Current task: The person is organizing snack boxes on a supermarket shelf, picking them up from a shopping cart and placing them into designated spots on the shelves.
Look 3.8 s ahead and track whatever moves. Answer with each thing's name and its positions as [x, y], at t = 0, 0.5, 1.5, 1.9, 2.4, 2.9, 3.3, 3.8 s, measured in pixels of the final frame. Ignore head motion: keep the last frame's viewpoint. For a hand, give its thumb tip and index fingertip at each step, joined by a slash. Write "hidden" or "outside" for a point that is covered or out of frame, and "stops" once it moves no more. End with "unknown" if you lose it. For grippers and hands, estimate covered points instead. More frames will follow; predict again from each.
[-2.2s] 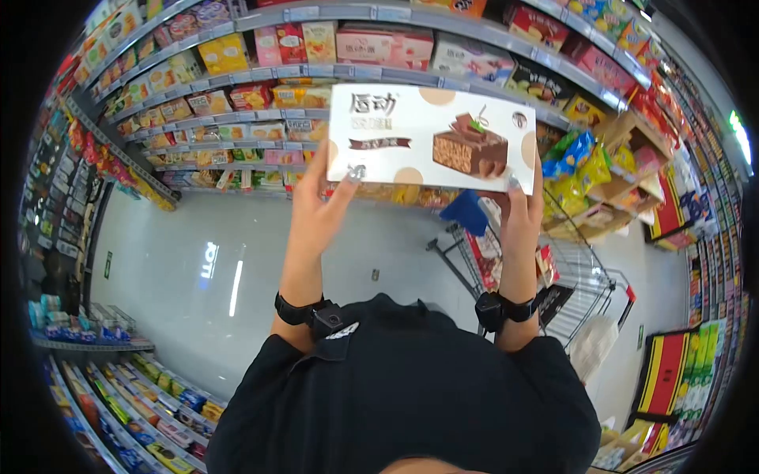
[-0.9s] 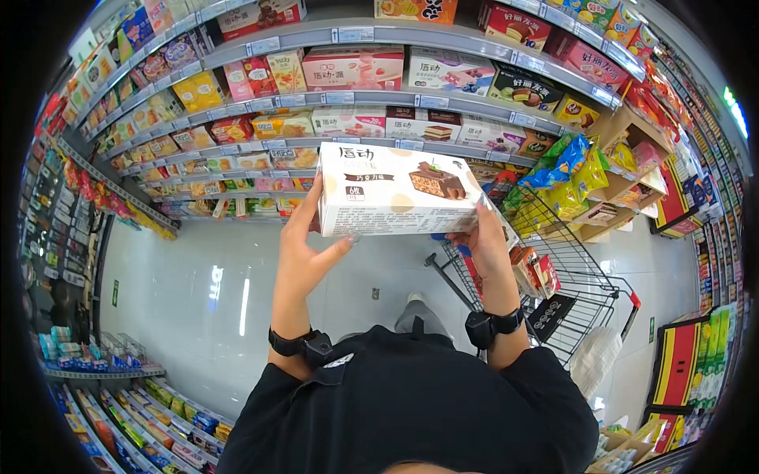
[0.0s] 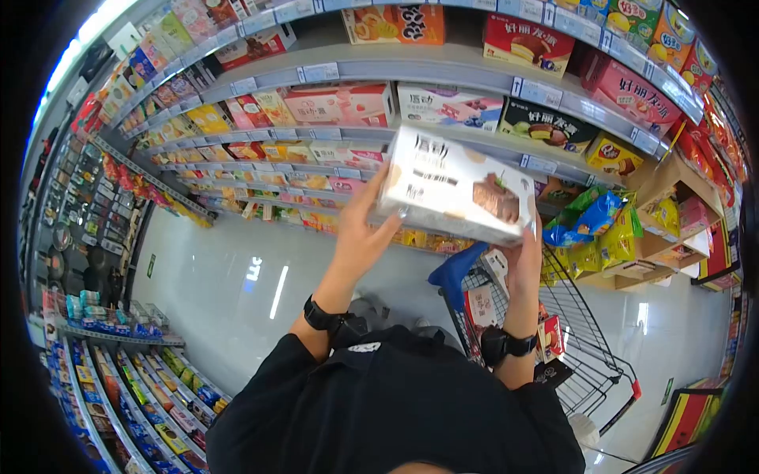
white chocolate cake box: [459, 186] [432, 171] [441, 172] [475, 199] [446, 202] [480, 209] [455, 221] [379, 220]
left hand: [397, 212]/[383, 167] [416, 235]/[387, 165] [367, 133]/[395, 134] [422, 181]/[450, 189] [391, 204]/[413, 202] [419, 194]/[441, 191] [409, 217]/[426, 222] [363, 224]/[385, 230]
right hand: [527, 224]/[528, 205] [463, 202]/[441, 184] [465, 230]/[518, 188] [466, 230]/[531, 199] [477, 215]/[501, 188] [495, 254]/[542, 220] [463, 254]/[498, 220] [351, 249]/[378, 180]

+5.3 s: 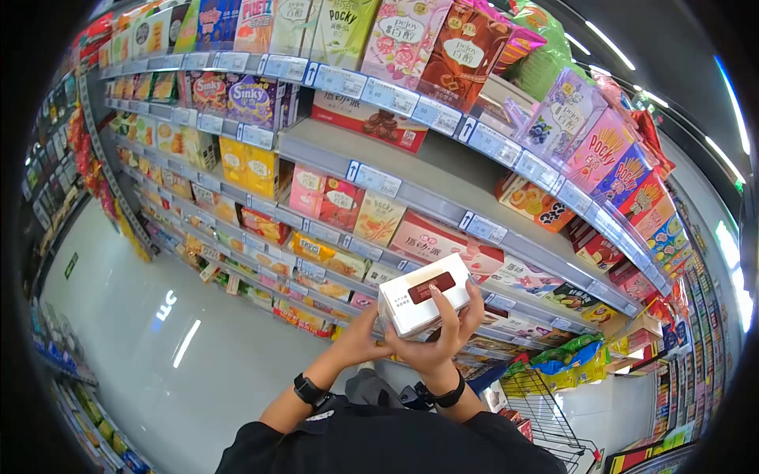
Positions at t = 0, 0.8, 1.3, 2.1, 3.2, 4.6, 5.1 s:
white chocolate cake box: [423, 297] [434, 304] [426, 310] [410, 336] outside outside outside
left hand: [398, 350]/[393, 302] [399, 331]/[401, 293] [395, 330]/[397, 296] [392, 359]/[415, 365] [448, 471]/[467, 469] outside outside
right hand: [397, 319]/[436, 291] [374, 340]/[441, 342] [371, 337]/[434, 345] [409, 369]/[442, 329] outside outside outside

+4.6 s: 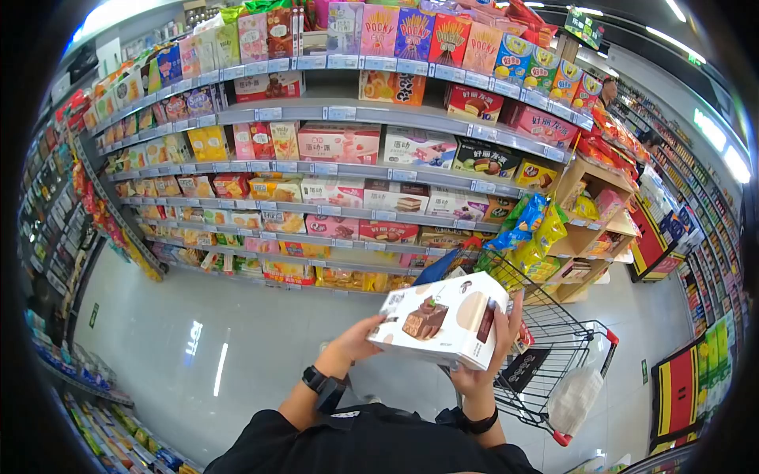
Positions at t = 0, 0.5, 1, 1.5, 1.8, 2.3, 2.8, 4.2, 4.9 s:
white chocolate cake box: [441, 320] [423, 297] [386, 273] [382, 262] [389, 290] [406, 308] [424, 308] [445, 255] [448, 254]
left hand: [379, 315]/[395, 317] [321, 317]/[323, 268] [335, 276]/[348, 270] [351, 273]/[372, 279] [359, 286]/[375, 290] [379, 304]/[394, 311] [409, 309]/[424, 320] [387, 253]/[385, 234] [395, 255]/[389, 218]
right hand: [448, 356]/[500, 310] [498, 370]/[513, 324] [398, 307]/[437, 260] [376, 302]/[395, 265] [372, 331]/[394, 297] [382, 360]/[403, 325] [420, 344]/[430, 323] [486, 286]/[506, 267] [487, 282]/[504, 268]

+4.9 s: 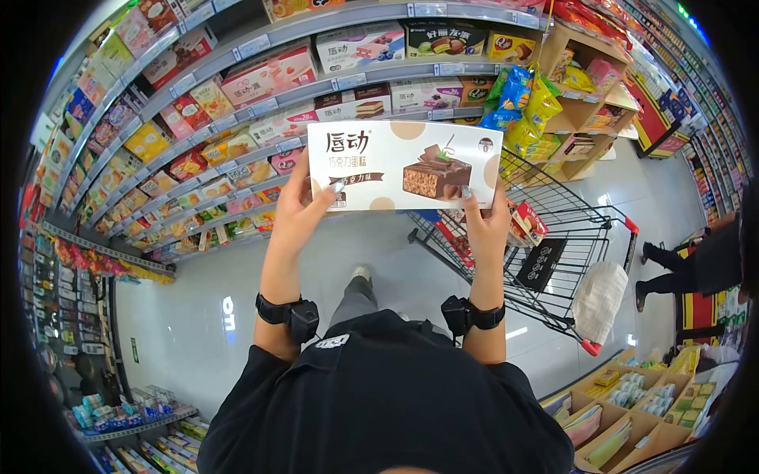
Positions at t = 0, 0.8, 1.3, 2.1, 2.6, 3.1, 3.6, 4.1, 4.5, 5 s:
white chocolate cake box: [404, 166] [302, 168] [182, 105] [138, 45] [189, 15] [177, 20] [172, 28] [189, 20] [195, 17] [208, 22]
left hand: [333, 189]/[316, 144] [281, 209]/[264, 180] [197, 154]/[185, 144] [169, 77]/[148, 72] [179, 70]/[168, 61] [178, 73]/[174, 66] [181, 63]/[178, 62] [196, 48]/[188, 48] [206, 46]/[198, 46] [211, 46]/[200, 41]
right hand: [467, 190]/[488, 167] [375, 180]/[390, 162] [260, 118]/[271, 84] [227, 34]/[229, 5] [241, 29]/[238, 1] [234, 36]/[229, 13] [235, 23]/[246, 8] [250, 12]/[262, 7] [256, 11]/outside outside

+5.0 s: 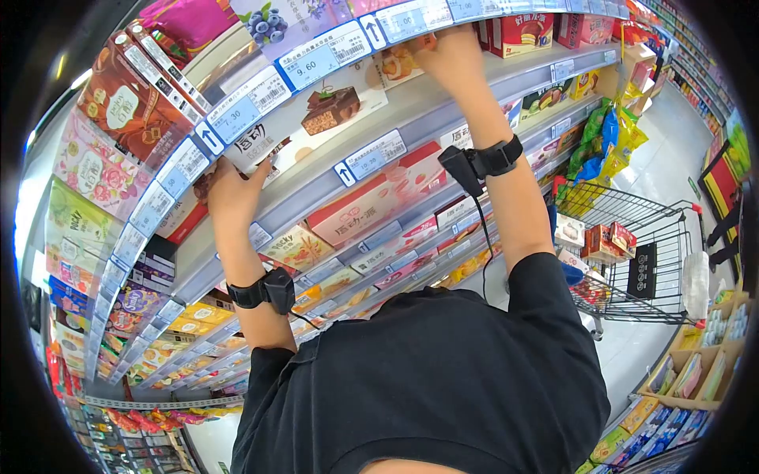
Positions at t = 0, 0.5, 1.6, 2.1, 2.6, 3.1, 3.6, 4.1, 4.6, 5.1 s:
red and white chocolate pie box: [184, 216] [184, 216] [184, 216] [184, 216] [182, 218] [185, 216] [189, 208] [190, 208] [191, 210] [198, 202]
orange Songsong snack box: [421, 57] [428, 56] [427, 52] stops
left hand: [263, 162]/[232, 155] [274, 161]/[237, 150] [265, 159]/[238, 146] [264, 151]/[235, 143] [234, 164]/[215, 161] [173, 224]/[148, 225] [171, 225]/[167, 223] [168, 227]/[170, 226] [162, 229]/[165, 226] [158, 238]/[151, 238]
right hand: [406, 48]/[425, 23] [439, 34]/[455, 6] [435, 27]/[450, 8] [455, 17]/[462, 5] [416, 45]/[426, 33] [230, 209]/[213, 188] [209, 217]/[195, 179] [197, 212]/[203, 192] [196, 207]/[194, 193] [234, 189]/[227, 182]

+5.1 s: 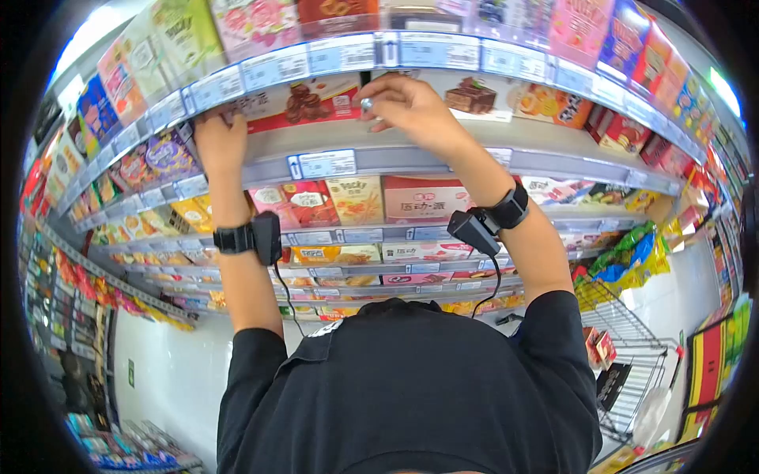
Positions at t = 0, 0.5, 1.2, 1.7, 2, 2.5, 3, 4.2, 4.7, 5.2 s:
orange Songsong snack box: [587, 346] [587, 346] [587, 346] [587, 346] [589, 347] [587, 350] [595, 351] [623, 407] [616, 430] [671, 396]
left hand: [236, 109]/[226, 105] [376, 211]/[373, 192] [567, 358]/[568, 354] [588, 354]/[582, 347] [590, 347]/[581, 340] [599, 342]/[590, 343] [600, 345]/[594, 343] [569, 443]/[577, 408] [561, 472]/[570, 447] [646, 444]/[654, 408]
right hand: [372, 106]/[362, 98] [466, 259]/[462, 245] [590, 386]/[592, 383] [605, 367]/[599, 370] [601, 367]/[595, 372] [593, 367]/[590, 370] [603, 367]/[601, 371] [623, 467]/[670, 447] unknown

